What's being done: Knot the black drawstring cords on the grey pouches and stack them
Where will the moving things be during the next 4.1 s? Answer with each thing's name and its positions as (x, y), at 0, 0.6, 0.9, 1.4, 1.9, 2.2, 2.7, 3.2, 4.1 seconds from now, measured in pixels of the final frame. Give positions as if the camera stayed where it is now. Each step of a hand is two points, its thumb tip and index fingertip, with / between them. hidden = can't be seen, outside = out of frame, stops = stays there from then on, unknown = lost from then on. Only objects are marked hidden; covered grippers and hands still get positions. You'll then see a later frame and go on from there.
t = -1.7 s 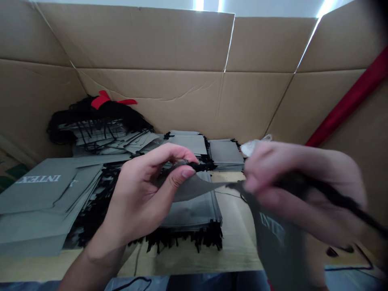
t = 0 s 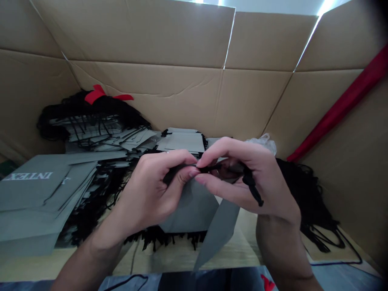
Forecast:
grey INTEX pouch with black drawstring: (188, 208) (195, 212) (181, 244) (192, 231) (169, 254) (171, 249) (167, 245) (200, 236) (195, 151)
grey INTEX pouch with black drawstring: (220, 226) (237, 233) (227, 236) (234, 232) (237, 253) (234, 250) (218, 206) (239, 221) (247, 214)
left hand: (198, 167)/(199, 177) (201, 170)/(200, 186) (204, 184)/(200, 198) (200, 171)/(189, 191) (205, 204)/(209, 213) (199, 188)/(201, 206) (197, 173)/(197, 166) (192, 161)/(194, 163) (173, 131)/(161, 122)
right hand: (196, 180)/(199, 174) (198, 190)/(203, 174) (222, 181)/(208, 183) (199, 196)/(202, 175) (227, 191)/(218, 188) (225, 185)/(214, 177) (195, 171)/(199, 164) (208, 167)/(212, 157) (240, 174)/(199, 155)

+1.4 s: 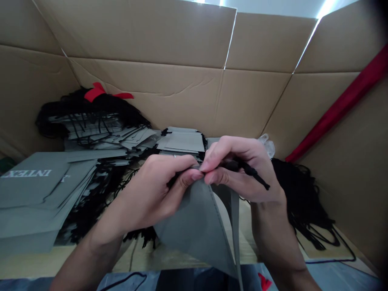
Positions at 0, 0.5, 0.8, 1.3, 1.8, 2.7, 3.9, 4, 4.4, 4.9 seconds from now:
grey INTEX pouch with black drawstring: (194, 226) (175, 245) (176, 240) (171, 239) (201, 231) (196, 150) (191, 196) (185, 196) (191, 195) (189, 209)
grey INTEX pouch with black drawstring: (235, 226) (239, 243) (236, 241) (220, 202) (240, 217) (247, 211) (220, 197) (222, 198) (218, 201) (227, 223)
left hand: (202, 169)/(191, 188) (209, 198)/(211, 209) (202, 184)/(203, 203) (199, 170)/(200, 164) (194, 159)/(196, 161) (175, 130)/(163, 121) (204, 162)/(206, 164) (202, 159)/(203, 161) (203, 163)/(214, 166) (195, 175)/(204, 179)
right hand: (201, 192)/(204, 172) (230, 186)/(220, 184) (229, 180)/(216, 174) (197, 168)/(202, 161) (209, 164)/(214, 155) (240, 173)/(201, 153) (208, 158)/(220, 148) (210, 159)/(223, 154) (213, 163)/(211, 162) (213, 175)/(210, 175)

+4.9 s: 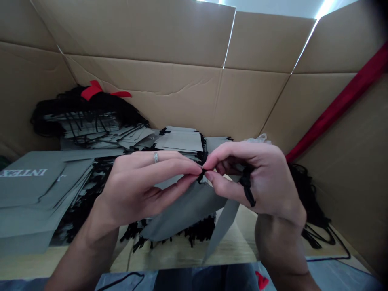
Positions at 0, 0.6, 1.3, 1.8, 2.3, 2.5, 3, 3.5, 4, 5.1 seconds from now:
grey INTEX pouch with black drawstring: (185, 209) (176, 225) (186, 229) (236, 287) (214, 226) (212, 234) (212, 235) (201, 224) (190, 234) (208, 211)
grey INTEX pouch with black drawstring: (223, 222) (233, 237) (223, 238) (267, 284) (234, 237) (234, 241) (231, 232) (230, 229) (228, 230) (264, 264)
left hand: (192, 175)/(200, 178) (197, 186)/(196, 187) (200, 188)/(201, 193) (218, 228)/(228, 237) (205, 204)/(219, 207) (210, 194)/(210, 201) (211, 193)/(213, 188) (207, 186)/(211, 188) (210, 190)/(216, 189) (210, 181)/(219, 188)
right hand: (210, 175)/(207, 175) (206, 189)/(205, 186) (218, 191)/(217, 195) (242, 216)/(255, 247) (232, 187)/(229, 198) (232, 192)/(237, 195) (231, 182)/(230, 190) (231, 180)/(231, 195) (232, 179)/(235, 194) (209, 198)/(215, 176)

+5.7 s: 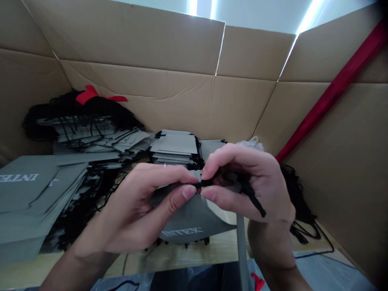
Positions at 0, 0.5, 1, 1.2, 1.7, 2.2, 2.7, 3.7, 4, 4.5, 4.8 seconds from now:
grey INTEX pouch with black drawstring: (191, 218) (191, 209) (187, 203) (185, 210) (176, 224) (186, 242) (191, 222) (189, 224) (187, 226) stops
grey INTEX pouch with black drawstring: (242, 244) (233, 237) (216, 223) (216, 222) (217, 229) (222, 230) (241, 247) (246, 239) (248, 239) stops
left hand: (192, 187)/(197, 198) (194, 182)/(201, 173) (195, 175)/(202, 173) (189, 177)/(203, 180) (193, 185)/(199, 190) (193, 183)/(196, 181) (202, 185)/(210, 188) (203, 184)/(202, 194) (199, 185)/(201, 191) (198, 187)/(202, 190) (197, 188)/(203, 192)
right hand: (193, 203)/(207, 183) (203, 175)/(214, 168) (212, 175)/(208, 177) (212, 174)/(209, 177) (211, 182)/(209, 185) (207, 178)/(208, 177) (197, 198)/(199, 179) (214, 181)/(217, 167) (215, 184)/(218, 169) (216, 181)/(219, 170) (217, 182)/(220, 172)

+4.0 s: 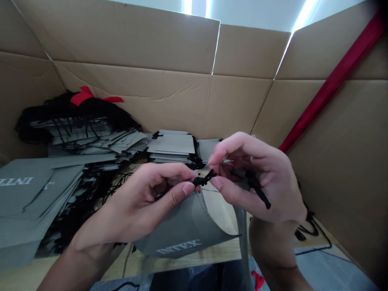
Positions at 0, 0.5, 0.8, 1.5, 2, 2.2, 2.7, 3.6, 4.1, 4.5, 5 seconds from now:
grey INTEX pouch with black drawstring: (182, 226) (182, 229) (181, 227) (178, 232) (172, 248) (181, 243) (177, 245) (189, 236) (187, 227) (186, 237) (183, 238)
grey INTEX pouch with black drawstring: (242, 238) (244, 239) (244, 239) (238, 247) (238, 247) (239, 251) (235, 243) (219, 221) (212, 225) (212, 226) (212, 233)
left hand: (195, 185)/(197, 191) (193, 186)/(198, 190) (193, 188)/(199, 192) (192, 201)/(195, 210) (197, 199)/(190, 216) (197, 208)/(188, 226) (194, 190)/(183, 210) (194, 174)/(194, 187) (186, 176)/(200, 176) (183, 182)/(197, 181) (183, 171)/(194, 181)
right hand: (210, 183)/(213, 169) (211, 181)/(214, 170) (212, 182)/(214, 172) (199, 207)/(209, 202) (197, 216)/(204, 204) (196, 223)/(211, 211) (189, 226)/(197, 191) (201, 172)/(200, 170) (204, 175)/(202, 175) (204, 178)/(202, 178) (200, 181)/(201, 178)

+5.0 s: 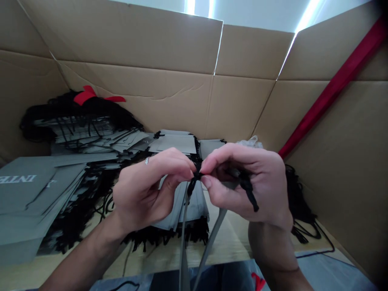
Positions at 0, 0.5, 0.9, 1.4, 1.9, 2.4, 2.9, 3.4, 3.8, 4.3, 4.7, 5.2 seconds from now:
grey INTEX pouch with black drawstring: (184, 238) (179, 239) (186, 248) (177, 249) (183, 234) (193, 253) (181, 245) (163, 254) (171, 254) (172, 253) (179, 243) (168, 249)
grey INTEX pouch with black drawstring: (213, 234) (213, 214) (232, 236) (227, 242) (237, 238) (239, 243) (240, 223) (216, 216) (217, 214) (216, 211) (220, 217) (207, 227)
left hand: (185, 171)/(195, 181) (203, 178)/(201, 190) (199, 187)/(197, 202) (195, 195)/(193, 212) (202, 200)/(192, 216) (200, 210)/(194, 231) (194, 175)/(205, 182) (196, 172)/(198, 192) (199, 171)/(198, 196) (198, 171)/(199, 194) (199, 174)/(194, 192) (199, 189)/(186, 209)
right hand: (202, 182)/(203, 179) (207, 177)/(211, 169) (191, 209)/(203, 189) (191, 230)/(203, 194) (190, 225)/(201, 200) (223, 190)/(212, 193) (218, 178)/(220, 163) (209, 170)/(221, 161) (205, 174)/(218, 161) (203, 179)/(215, 162) (190, 183)/(193, 169) (195, 191)/(207, 183)

